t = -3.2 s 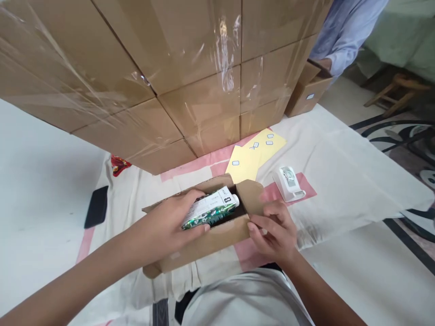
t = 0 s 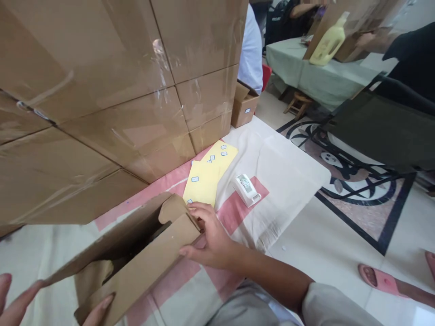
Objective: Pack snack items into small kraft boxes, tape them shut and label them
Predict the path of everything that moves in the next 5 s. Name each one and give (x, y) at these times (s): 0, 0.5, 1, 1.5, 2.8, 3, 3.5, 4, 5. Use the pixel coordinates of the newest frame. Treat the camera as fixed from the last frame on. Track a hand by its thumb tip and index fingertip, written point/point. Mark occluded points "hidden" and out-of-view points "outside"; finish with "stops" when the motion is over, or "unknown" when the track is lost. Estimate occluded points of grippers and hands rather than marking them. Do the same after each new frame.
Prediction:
small kraft box: (133, 263) (139, 254) (159, 236) stops
right hand: (177, 258)/(186, 213) (183, 256)/(188, 216) (257, 188)/(253, 196) (253, 187)/(260, 195) (258, 203)/(265, 211) (257, 202)/(262, 210) (253, 200)/(256, 204) (254, 200)/(259, 207) (267, 219)/(271, 228)

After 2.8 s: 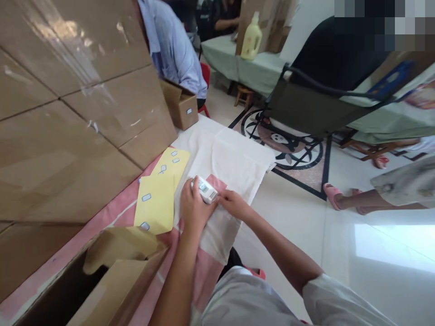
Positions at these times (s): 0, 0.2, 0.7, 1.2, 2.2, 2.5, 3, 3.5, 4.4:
small kraft box: (102, 285) (102, 285) (102, 285) (102, 285) (102, 285) (102, 285) (102, 285) (102, 285) (110, 288)
strip of clear tape: hidden hidden hidden hidden (220, 212) (180, 306) outside outside outside
left hand: (217, 196)/(198, 177) (215, 195)/(198, 177) (214, 195)/(199, 178) (214, 196)/(199, 179) (210, 203)/(200, 187) (182, 318)/(185, 280) outside outside outside
right hand: (217, 199)/(225, 204) (217, 198)/(223, 204) (213, 197)/(217, 200) (214, 196)/(220, 201) (220, 214)/(230, 219) (186, 305)/(202, 293) outside (142, 298)/(141, 305) (73, 301)/(56, 296)

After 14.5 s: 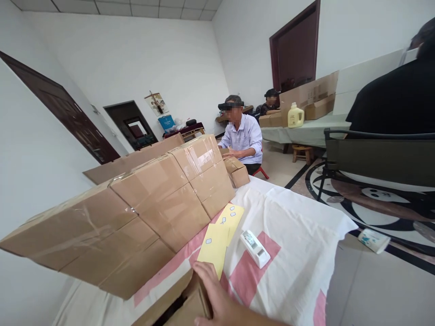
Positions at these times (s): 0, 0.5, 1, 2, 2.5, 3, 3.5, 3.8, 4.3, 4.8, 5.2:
small kraft box: (178, 306) (173, 314) outside outside outside outside outside outside outside outside (175, 322)
strip of clear tape: hidden hidden hidden hidden hidden hidden (266, 260) (254, 257) outside outside outside
right hand: outside/(191, 267) (196, 317)/(186, 302) (263, 234)/(261, 242) (253, 246)/(264, 249) (260, 253)/(275, 260) (262, 255)/(277, 265) (262, 258)/(276, 267) (257, 263)/(271, 276) (197, 309)/(195, 283) (186, 289)/(171, 296) (182, 284)/(170, 288)

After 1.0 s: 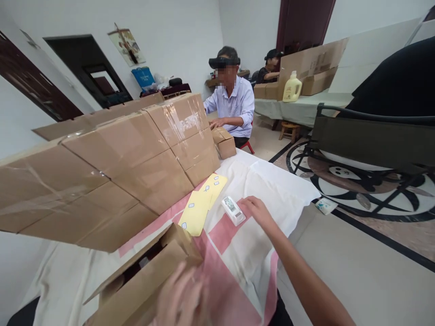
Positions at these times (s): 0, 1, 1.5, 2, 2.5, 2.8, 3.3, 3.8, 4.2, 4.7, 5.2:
small kraft box: (143, 281) (143, 281) (143, 281) (143, 281) (143, 281) (143, 281) (152, 271) (157, 271) (160, 267) (156, 258) (155, 259)
strip of clear tape: hidden hidden hidden hidden (243, 221) (233, 218) outside (132, 286) (139, 280) (135, 274) (131, 265)
left hand: (200, 279)/(202, 274) (243, 216)/(225, 195) (243, 216)/(226, 195) (242, 216)/(226, 195) (243, 218)/(227, 196) (225, 212)/(227, 205) outside (120, 281)/(125, 293) (143, 278)/(132, 287) (139, 277)/(131, 279) (134, 266)/(121, 269)
right hand: (243, 200)/(241, 206) (233, 210)/(242, 212) (238, 215)/(251, 221) (239, 217)/(251, 224) (239, 219)/(250, 225) (235, 223)/(245, 232) (177, 259)/(175, 240) (167, 244)/(154, 250) (164, 241)/(152, 244) (156, 241)/(149, 240) (150, 233)/(149, 237)

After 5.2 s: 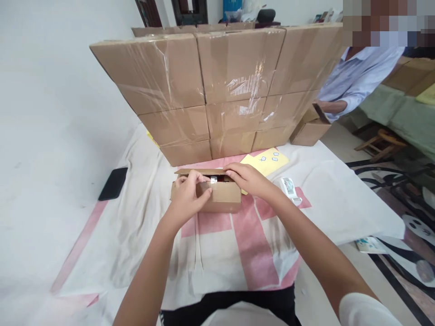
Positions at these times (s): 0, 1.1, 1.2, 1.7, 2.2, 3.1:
strip of clear tape: (209, 187) (218, 184) stops
left hand: (210, 188)/(203, 185) (215, 183)/(207, 178) (215, 184)/(209, 177) (218, 181)/(209, 175) unknown
right hand: (228, 171)/(222, 174) (231, 185)/(225, 175) stops

